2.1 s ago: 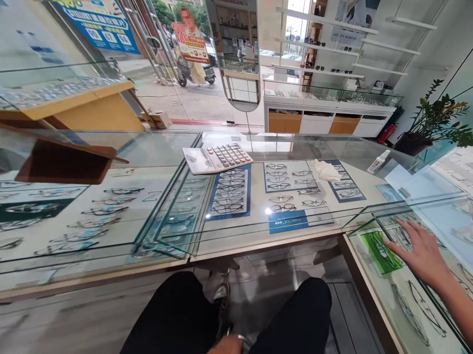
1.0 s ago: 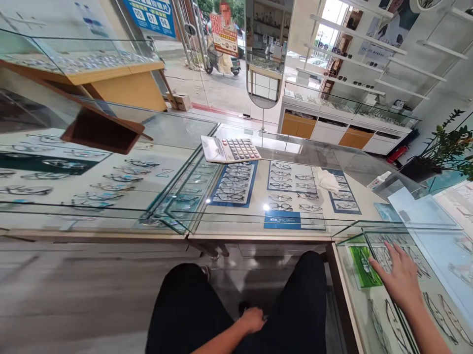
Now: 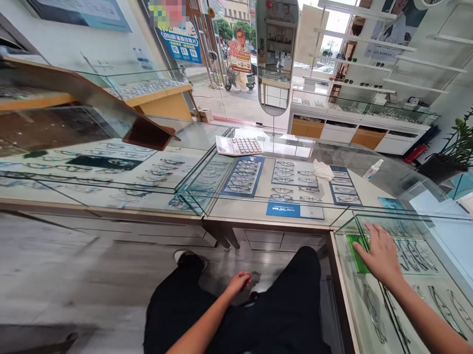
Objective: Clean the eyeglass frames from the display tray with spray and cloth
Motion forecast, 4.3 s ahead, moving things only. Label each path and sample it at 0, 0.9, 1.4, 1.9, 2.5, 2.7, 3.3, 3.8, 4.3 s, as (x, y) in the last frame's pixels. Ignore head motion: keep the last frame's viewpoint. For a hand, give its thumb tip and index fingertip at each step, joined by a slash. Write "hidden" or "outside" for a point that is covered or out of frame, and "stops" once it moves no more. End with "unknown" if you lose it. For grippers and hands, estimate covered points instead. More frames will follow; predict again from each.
white drawer with glass front panel: (266, 224) (254, 228) (253, 242) (249, 256) (259, 246) stops
left hand: (257, 271)/(251, 276) (244, 226)/(246, 231) (238, 251)/(240, 254) (235, 276)/(236, 282) (305, 247)/(296, 250) (317, 231)/(317, 231) (337, 201)/(337, 196) (339, 204)/(335, 202) (338, 199)/(337, 201)
right hand: (357, 238)/(362, 223) (355, 242)/(360, 225) (355, 235)/(359, 225) (348, 243)/(359, 226) (352, 219)/(358, 211) (348, 216)/(358, 205) (340, 224)/(353, 211) (337, 225)/(350, 212) (336, 223)/(349, 210)

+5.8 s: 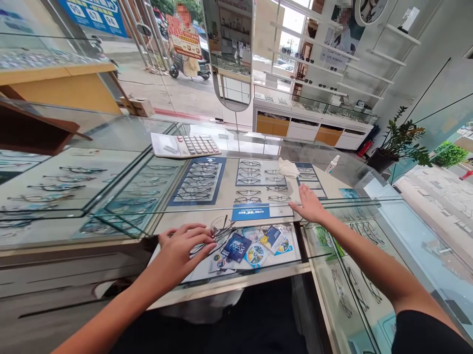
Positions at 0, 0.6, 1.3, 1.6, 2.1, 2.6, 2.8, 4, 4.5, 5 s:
cream cleaning cloth: (288, 168) (285, 166) (344, 191) (333, 187) (282, 185) (333, 184) (333, 183) (306, 193) (308, 194) (290, 198)
left hand: (214, 244)/(212, 246) (214, 236)/(211, 243) (211, 247)/(209, 251) (210, 254)/(209, 256) (204, 253)/(203, 255) (206, 251)/(205, 253) (205, 252)/(204, 253) (203, 251)/(204, 253) (204, 252)/(203, 254) (200, 254)/(200, 257)
right hand: (287, 200)/(298, 186) (282, 171)/(282, 165) (340, 190)/(339, 191) (323, 190)/(331, 184) (273, 192)/(284, 180) (332, 188)/(336, 183) (339, 186)/(338, 188) (321, 191)/(318, 190) (313, 186)/(325, 184) (294, 194)/(303, 184)

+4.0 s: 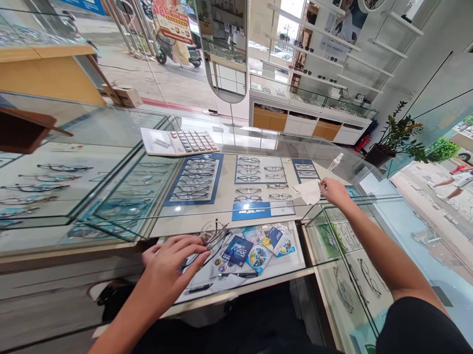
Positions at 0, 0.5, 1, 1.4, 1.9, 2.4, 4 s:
cream cleaning cloth: (308, 192) (309, 193) (291, 198) (291, 193) (299, 191) (307, 189) (289, 163)
right hand: (322, 190)/(319, 188) (314, 184)/(326, 182) (295, 193)/(304, 182) (295, 187)/(307, 178) unknown

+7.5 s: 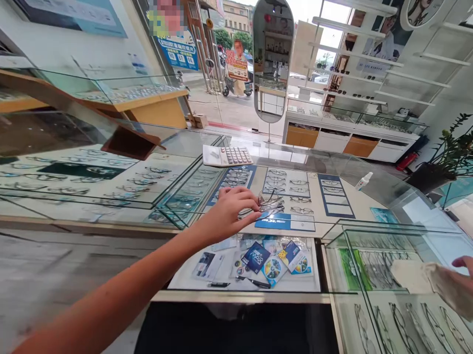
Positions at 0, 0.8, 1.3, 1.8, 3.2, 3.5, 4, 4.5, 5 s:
cream cleaning cloth: (415, 276) (426, 282) stops
bunch of thin metal eyeglass frames: (269, 206) (329, 203) (324, 205) stops
bunch of dark-rimmed eyeglass frames: (331, 185) (331, 185) (331, 185) (331, 185) (331, 185) (332, 186) (331, 189) (332, 189) (322, 198)
left hand: (260, 213)/(255, 216) (323, 204)/(316, 206) (322, 206)/(314, 206) (323, 210)/(315, 201) (324, 197)/(323, 202) (328, 193)/(328, 189) (327, 194)/(327, 194) (328, 191)/(328, 194) (318, 198)/(317, 200)
right hand: (427, 249)/(452, 260) (337, 235)/(335, 236) (331, 238)/(330, 237) (332, 237)/(329, 237) (341, 238)/(345, 228) (343, 243)/(346, 232) (346, 246)/(348, 234) (343, 246)/(346, 234) (341, 236)/(344, 227)

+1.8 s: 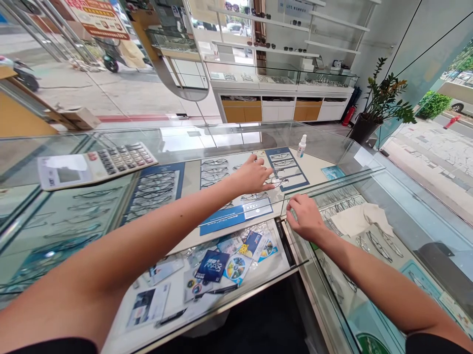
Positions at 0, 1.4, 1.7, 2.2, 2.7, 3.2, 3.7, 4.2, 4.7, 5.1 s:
bunch of dark-rimmed eyeglass frames: (281, 159) (281, 159) (283, 159) (284, 162) (284, 161) (275, 175) (257, 209) (261, 250) (257, 141) (255, 145)
left hand: (275, 187)/(266, 180) (279, 172)/(280, 177) (283, 166)/(283, 162) (284, 167)/(283, 167) (283, 164)/(284, 167) (274, 175)/(274, 177) (256, 210)/(255, 213) (260, 243)/(255, 253) (255, 141)/(251, 147) (257, 146)/(254, 150)
right hand: (288, 211)/(287, 212) (297, 208)/(299, 198) (298, 213)/(300, 201) (301, 215)/(301, 202) (299, 215)/(300, 203) (297, 206)/(299, 196) (299, 197)/(300, 189) (299, 197)/(301, 189) (296, 197)/(297, 189) (295, 199)/(296, 190)

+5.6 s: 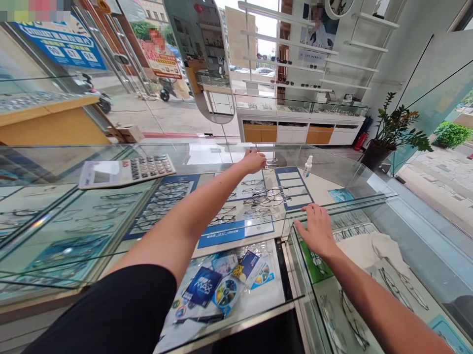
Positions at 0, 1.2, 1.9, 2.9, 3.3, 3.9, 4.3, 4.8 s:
bunch of thin metal eyeglass frames: (266, 202) (266, 202) (266, 202) (269, 180) (264, 173) (270, 172) stops
left hand: (264, 162)/(263, 168) (267, 157)/(266, 160) (265, 160)/(263, 162) (270, 182)/(265, 181) (261, 178)/(259, 178) (207, 284)/(200, 295) (217, 280)/(204, 292) (214, 293)/(199, 302)
right hand: (299, 219)/(300, 210) (299, 220)/(301, 211) (299, 220)/(301, 211) (299, 219)/(302, 211) (301, 219)/(304, 211) (312, 215)/(316, 204) (302, 195)/(308, 190) (296, 189)/(302, 184)

